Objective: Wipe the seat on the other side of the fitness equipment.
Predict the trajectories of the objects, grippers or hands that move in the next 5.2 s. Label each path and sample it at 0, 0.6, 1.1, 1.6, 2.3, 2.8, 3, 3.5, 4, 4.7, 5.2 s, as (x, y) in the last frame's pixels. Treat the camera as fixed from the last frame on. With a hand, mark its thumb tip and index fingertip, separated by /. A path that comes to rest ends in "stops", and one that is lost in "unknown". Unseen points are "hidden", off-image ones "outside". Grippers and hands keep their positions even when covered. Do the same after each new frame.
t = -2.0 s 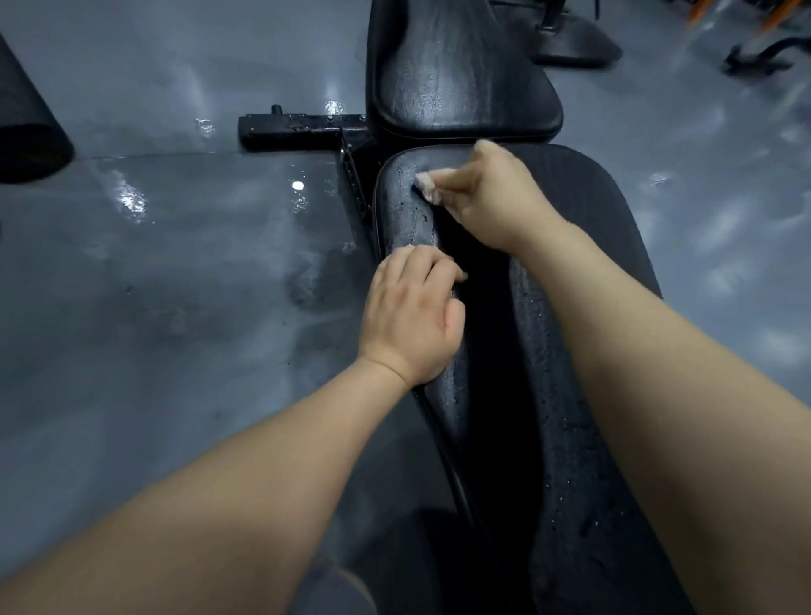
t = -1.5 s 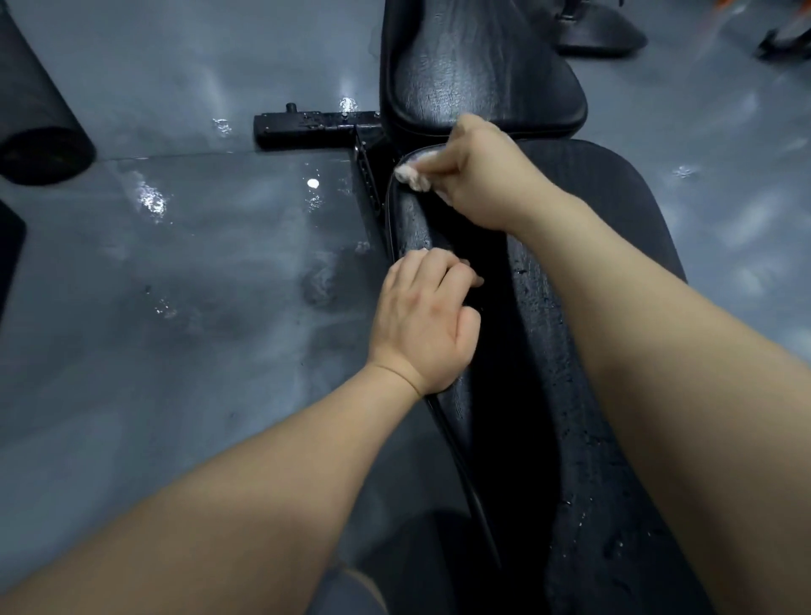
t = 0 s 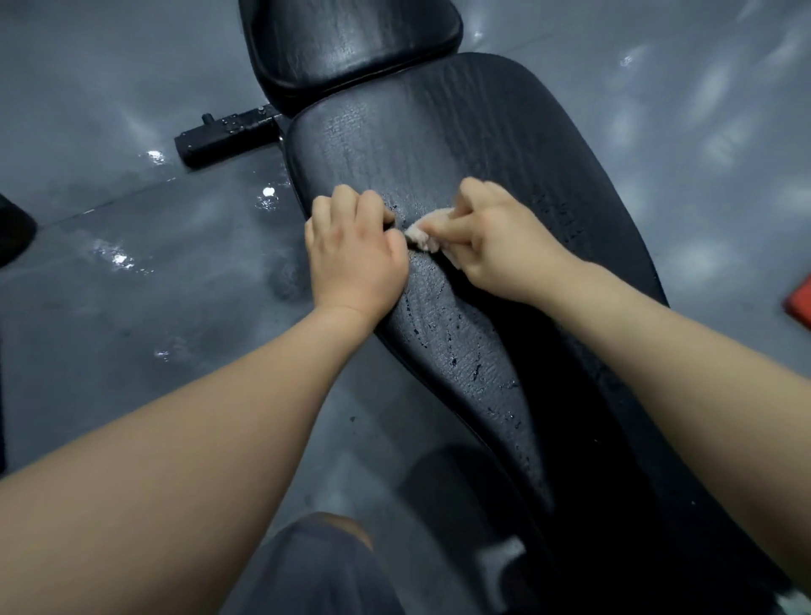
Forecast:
crumpled white wiping cloth: (427, 233) (436, 249) (447, 183) (494, 145) (505, 167) (530, 152) (510, 148) (535, 131) (440, 72) (385, 80) (498, 72)
right hand: (443, 241)/(413, 233) (457, 255)/(440, 254) (457, 184)/(448, 181) (497, 155)/(500, 160) (503, 173)/(514, 168) (528, 168)/(527, 169) (511, 174)/(509, 171) (537, 153)/(545, 114) (437, 84)/(444, 54) (393, 78)/(385, 81) (501, 81)/(502, 69)

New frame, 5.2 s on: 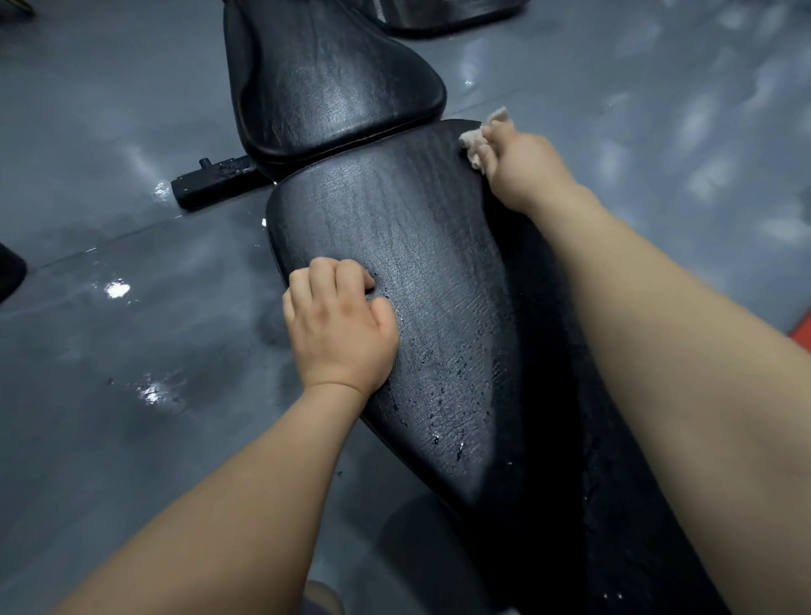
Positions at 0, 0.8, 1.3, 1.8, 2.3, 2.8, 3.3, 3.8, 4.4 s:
crumpled white wiping cloth: (480, 139) (601, 225) (566, 265) (526, 271) (529, 262) (523, 268) (494, 297) (536, 283) (576, 244)
right hand: (482, 149)/(484, 136) (614, 241)/(617, 211) (562, 258)/(552, 250) (533, 273)/(522, 258) (527, 269)/(531, 269) (525, 281)/(524, 277) (499, 319)/(492, 308) (565, 306)/(541, 302) (587, 255)/(575, 250)

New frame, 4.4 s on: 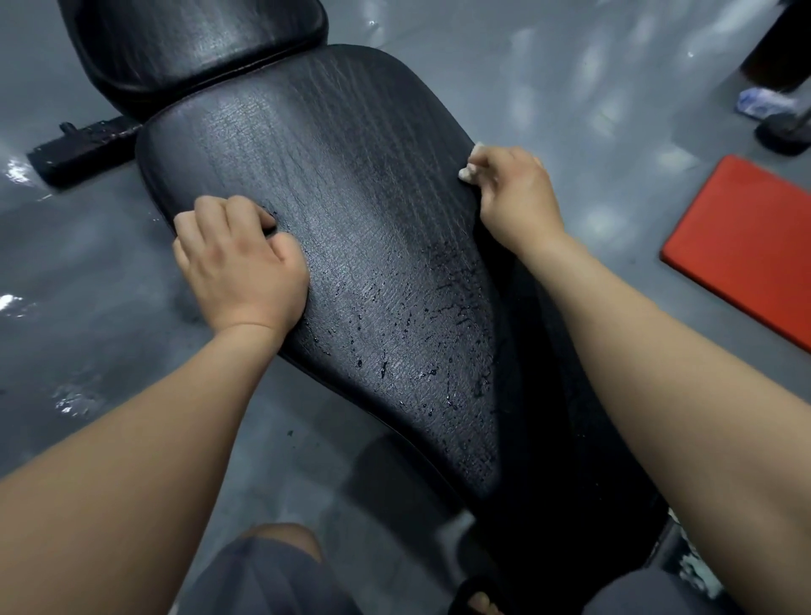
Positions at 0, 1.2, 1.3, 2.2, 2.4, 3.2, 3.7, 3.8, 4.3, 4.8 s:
crumpled white wiping cloth: (471, 165) (258, 219) (254, 249) (222, 240) (201, 212) (172, 247) (146, 112) (141, 121) (176, 242) (205, 259)
left hand: (266, 238)/(256, 228) (267, 302)/(188, 217) (266, 304)/(191, 218) (264, 306)/(188, 217) (273, 303)/(174, 222) (270, 294)/(197, 257) (266, 293)/(194, 253) (264, 291)/(194, 253) (257, 297)/(215, 256) (181, 247)/(181, 260)
right hand: (482, 173)/(472, 171) (273, 242)/(255, 231) (265, 261)/(251, 253) (212, 248)/(215, 245) (201, 210)/(195, 208) (185, 240)/(176, 251) (151, 101)/(140, 120) (148, 116)/(139, 132) (199, 237)/(176, 254) (221, 248)/(232, 254)

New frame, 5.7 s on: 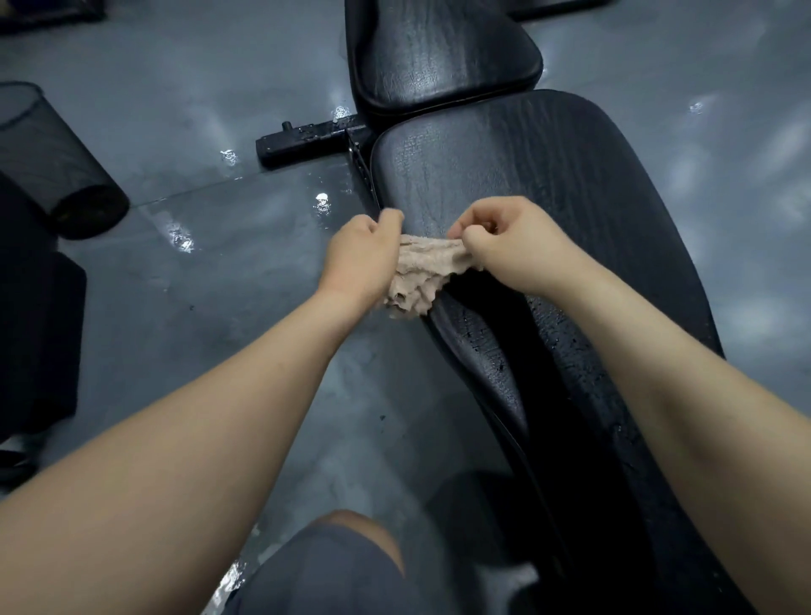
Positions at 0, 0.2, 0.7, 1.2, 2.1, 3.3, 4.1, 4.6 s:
crumpled white wiping cloth: (421, 270) (415, 258) (422, 251) (425, 270) (448, 295) (457, 256) (456, 344) (477, 363)
left hand: (390, 201)/(392, 243) (409, 194)/(395, 221) (398, 240)/(401, 220) (407, 269)/(413, 260) (426, 289)/(437, 270) (388, 282)/(404, 253) (391, 295)/(409, 255) (415, 291)/(409, 255)
right hand: (471, 234)/(451, 245) (442, 234)/(459, 243) (475, 226)/(458, 212) (441, 264)/(446, 259) (465, 294)/(466, 293) (458, 274)/(467, 260) (466, 347)/(458, 348) (483, 370)/(485, 366)

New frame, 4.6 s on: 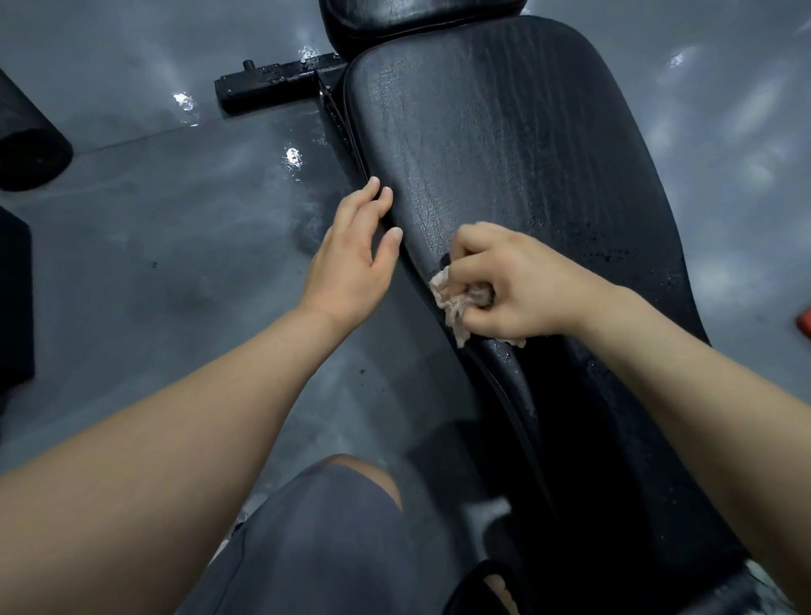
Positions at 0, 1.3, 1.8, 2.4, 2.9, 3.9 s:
crumpled white wiping cloth: (459, 301) (453, 310) (496, 247) (539, 211) (539, 219) (637, 211)
left hand: (395, 230)/(388, 192) (424, 246)/(430, 208) (426, 249)/(426, 214) (475, 222)/(466, 210) stops
right hand: (465, 307)/(467, 303) (472, 317)/(447, 313) (510, 258)/(496, 255) (545, 227)/(532, 219) (545, 226)/(525, 210) (641, 220)/(635, 210)

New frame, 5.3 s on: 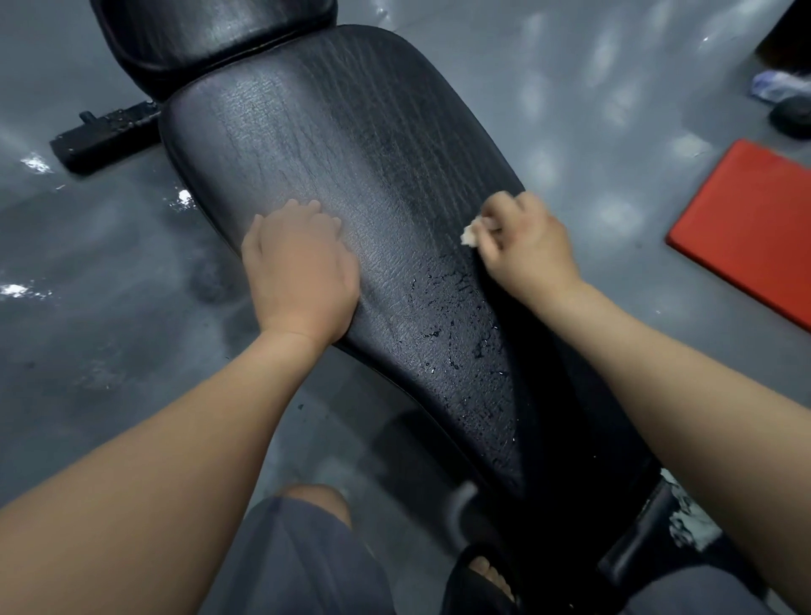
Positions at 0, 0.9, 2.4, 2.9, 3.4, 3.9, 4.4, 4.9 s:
crumpled white wiping cloth: (471, 233) (442, 254) (390, 331) (385, 342) (380, 378) (425, 409) (428, 359) (487, 241)
left hand: (333, 246)/(323, 232) (333, 244)/(324, 232) (331, 249)/(325, 233) (329, 249)/(323, 233) (332, 252)/(324, 234) (329, 254)/(321, 234) (389, 267)/(387, 245) (391, 265)/(382, 246)
right hand: (478, 228)/(487, 220) (447, 264)/(449, 249) (399, 350)/(386, 346) (388, 360)/(373, 356) (393, 397)/(404, 396) (416, 413)/(411, 402) (442, 365)/(428, 359) (491, 256)/(482, 196)

